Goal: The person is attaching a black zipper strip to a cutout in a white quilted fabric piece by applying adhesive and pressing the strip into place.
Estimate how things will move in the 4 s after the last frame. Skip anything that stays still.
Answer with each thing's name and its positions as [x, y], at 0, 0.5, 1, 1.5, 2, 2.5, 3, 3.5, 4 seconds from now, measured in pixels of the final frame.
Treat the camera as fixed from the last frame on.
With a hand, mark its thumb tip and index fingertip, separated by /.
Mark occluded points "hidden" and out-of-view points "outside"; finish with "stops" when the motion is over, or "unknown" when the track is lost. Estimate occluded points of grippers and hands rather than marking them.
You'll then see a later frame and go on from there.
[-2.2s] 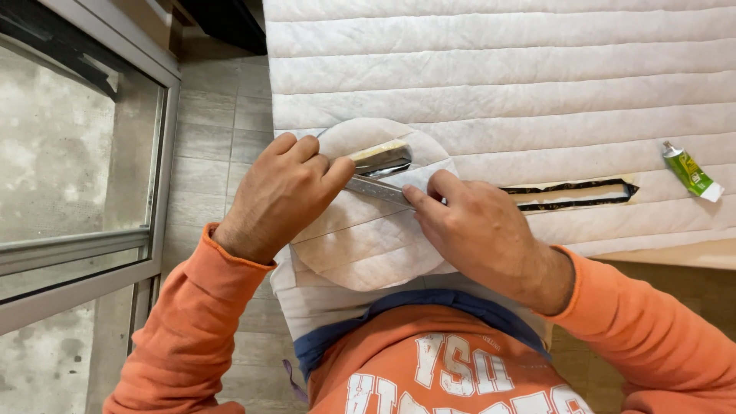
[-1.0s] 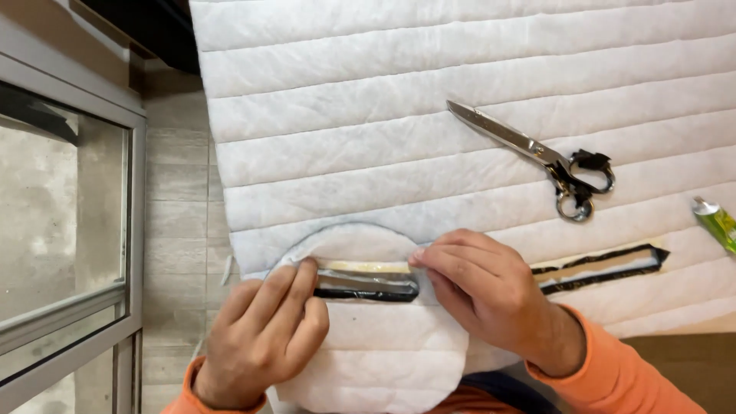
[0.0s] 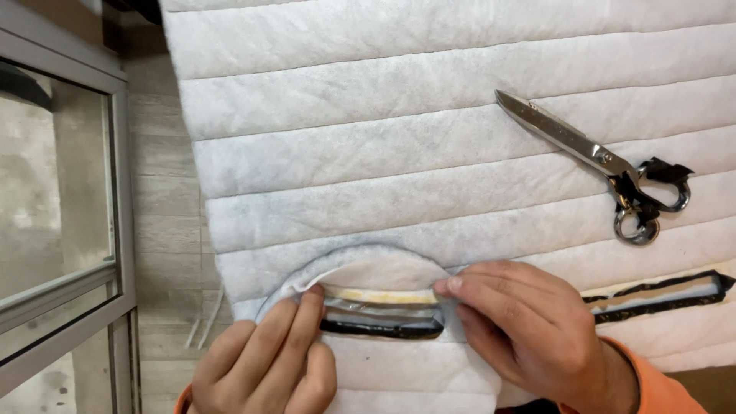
round white quilted fabric piece with slot: [377, 351] [368, 383] [352, 388] [358, 370] [368, 350] [366, 358] [376, 352] [382, 364] [382, 352]
left hand: [314, 338]/[311, 362] [312, 334]/[311, 360] [302, 333]/[304, 362] [280, 305]/[296, 342] [299, 284]/[292, 296] [261, 309]/[261, 319] [304, 339]/[331, 317] [323, 360]/[343, 343] [326, 366]/[347, 344]
right hand: [459, 308]/[451, 284] [403, 325]/[384, 308] [360, 319]/[339, 287] [385, 279]/[365, 266] [388, 277]/[376, 245] [387, 275]/[371, 243] [390, 274]/[369, 248] [425, 254]/[418, 249] [442, 293]/[437, 287]

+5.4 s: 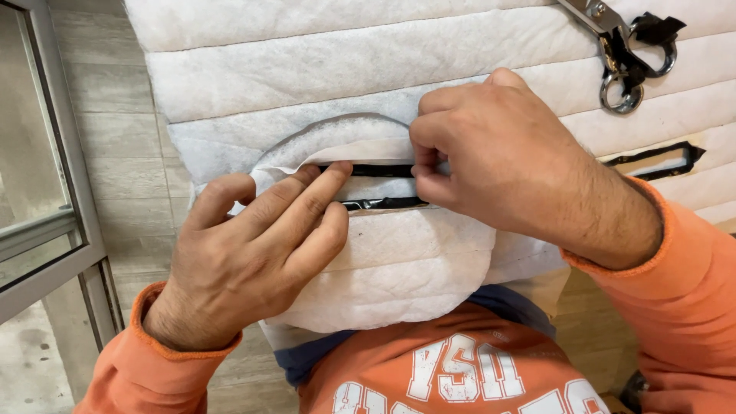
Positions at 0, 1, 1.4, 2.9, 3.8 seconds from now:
left hand: [316, 220]/[328, 216] [223, 245]/[145, 248] [306, 331]/[316, 343] unknown
right hand: [430, 167]/[438, 176] [541, 104]/[568, 72] [622, 212]/[613, 197] outside outside

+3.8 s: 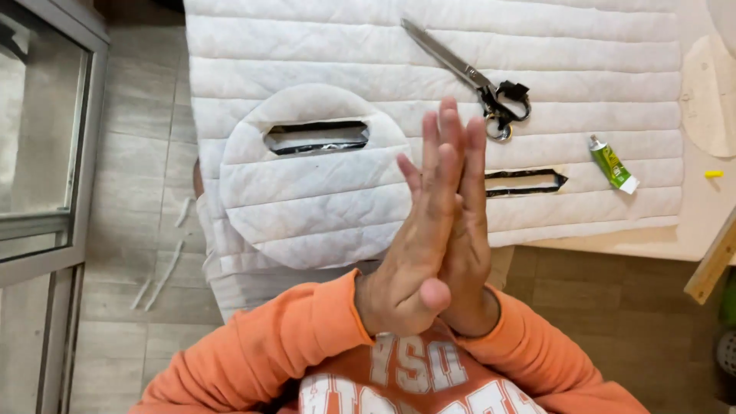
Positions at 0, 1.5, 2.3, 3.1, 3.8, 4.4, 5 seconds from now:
green glue tube: [613, 166] [613, 166] [613, 166] [613, 166] [642, 159] [467, 129] [280, 131]
left hand: [424, 292]/[446, 150] [301, 221]/[293, 148] [176, 179]/[187, 179] [252, 249]/[285, 263] [232, 226]/[213, 225] [245, 167]/[220, 129] [290, 177]/[193, 93]
right hand: [520, 219]/[494, 110] [346, 233]/[351, 145] [510, 198]/[503, 212] [625, 204]/[611, 203] [645, 163]/[621, 189] [464, 141]/[473, 116] [263, 139]/[261, 129]

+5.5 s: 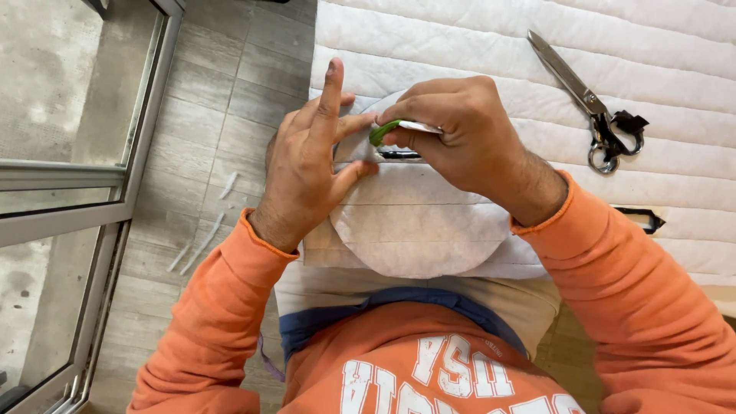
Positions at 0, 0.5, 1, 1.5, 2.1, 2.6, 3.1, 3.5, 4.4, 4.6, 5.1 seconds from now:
green glue tube: [400, 129] [395, 123] [395, 118] [397, 127] [396, 129] [399, 130] [690, 83] [565, 134] [515, 135] [517, 130] [503, 140]
left hand: [384, 163]/[330, 70] [384, 160]/[326, 68] [383, 164]/[324, 68] [384, 166]/[323, 66] [385, 164]/[322, 68] [386, 165]/[324, 66] [392, 176]/[325, 54] [474, 169]/[515, 50] [464, 157]/[497, 60] stops
right hand: [375, 132]/[378, 123] [369, 133]/[372, 120] [372, 125]/[375, 117] [376, 134]/[384, 124] [374, 134]/[382, 127] [377, 135]/[387, 128] [670, 83]/[641, 77] [549, 132]/[553, 124] [489, 140]/[502, 130] [490, 134]/[505, 125] [486, 141]/[494, 132]

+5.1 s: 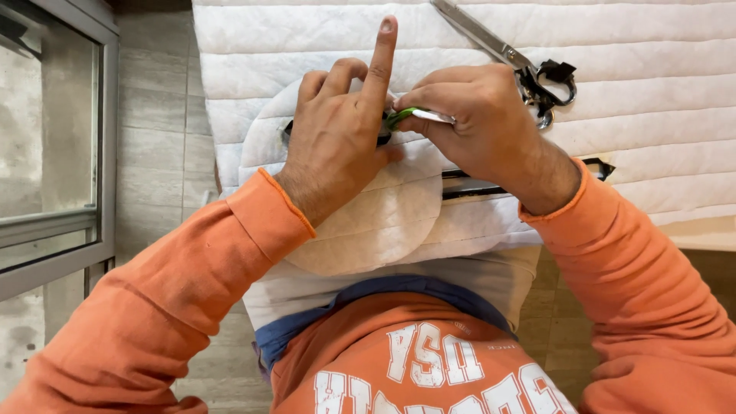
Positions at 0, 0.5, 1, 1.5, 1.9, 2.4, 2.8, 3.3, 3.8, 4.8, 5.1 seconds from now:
green glue tube: [415, 115] [417, 116] [435, 103] [641, 164] [460, 120] [419, 112] [422, 113] [686, 146] [703, 203] [492, 215] [527, 241]
small yellow cap: hidden hidden hidden hidden hidden hidden hidden hidden outside outside [631, 239]
left hand: [398, 143]/[385, 28] [401, 151]/[382, 29] [399, 155]/[382, 27] [381, 144]/[371, 18] [402, 149]/[388, 24] [393, 144]/[383, 29] [392, 143]/[382, 30] [394, 120]/[403, 11] [448, 64]/[468, 51] [507, 235]/[489, 223] [547, 257]/[513, 251]
right hand: [393, 120]/[398, 109] [390, 124]/[397, 110] [415, 105]/[422, 92] [629, 161]/[612, 148] [458, 106]/[448, 109] [406, 102]/[411, 102] [404, 104]/[411, 103] [706, 151]/[697, 134] [703, 209]/[730, 211] outside [627, 243]/[620, 235]

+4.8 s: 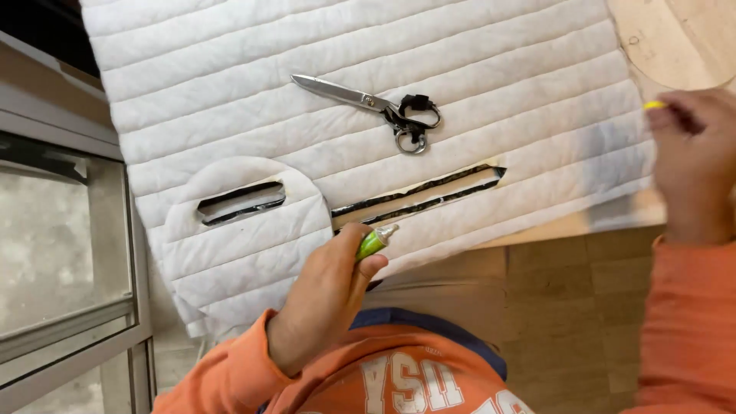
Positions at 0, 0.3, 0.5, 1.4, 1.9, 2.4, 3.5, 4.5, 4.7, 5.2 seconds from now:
round white quilted fabric piece with slot: [247, 241] [247, 241] [247, 241] [247, 241] [247, 241] [247, 241] [247, 241] [256, 276] [275, 268] [274, 273]
green glue tube: [370, 243] [387, 261] [381, 268] [412, 273] [451, 246] [691, 109] hidden [572, 133] [572, 133] hidden
small yellow cap: [653, 106] [421, 245] [403, 257] [436, 264] [489, 241] hidden hidden hidden hidden hidden
left hand: [384, 258]/[373, 250] [402, 272]/[389, 272] [401, 279]/[384, 279] [425, 288]/[405, 273] [422, 302]/[413, 271] [190, 342]/[201, 341] [138, 260]/[145, 243] [213, 192]/[207, 188] [252, 189]/[246, 182] [269, 212]/[273, 192]
right hand: [641, 123]/[644, 111] [432, 247]/[428, 241] [411, 260]/[411, 248] [434, 276]/[434, 261] [508, 233]/[504, 227] [722, 122]/[715, 133] [534, 204]/[544, 196] [333, 255]/[337, 252] [338, 225]/[337, 227] [285, 215]/[289, 221]

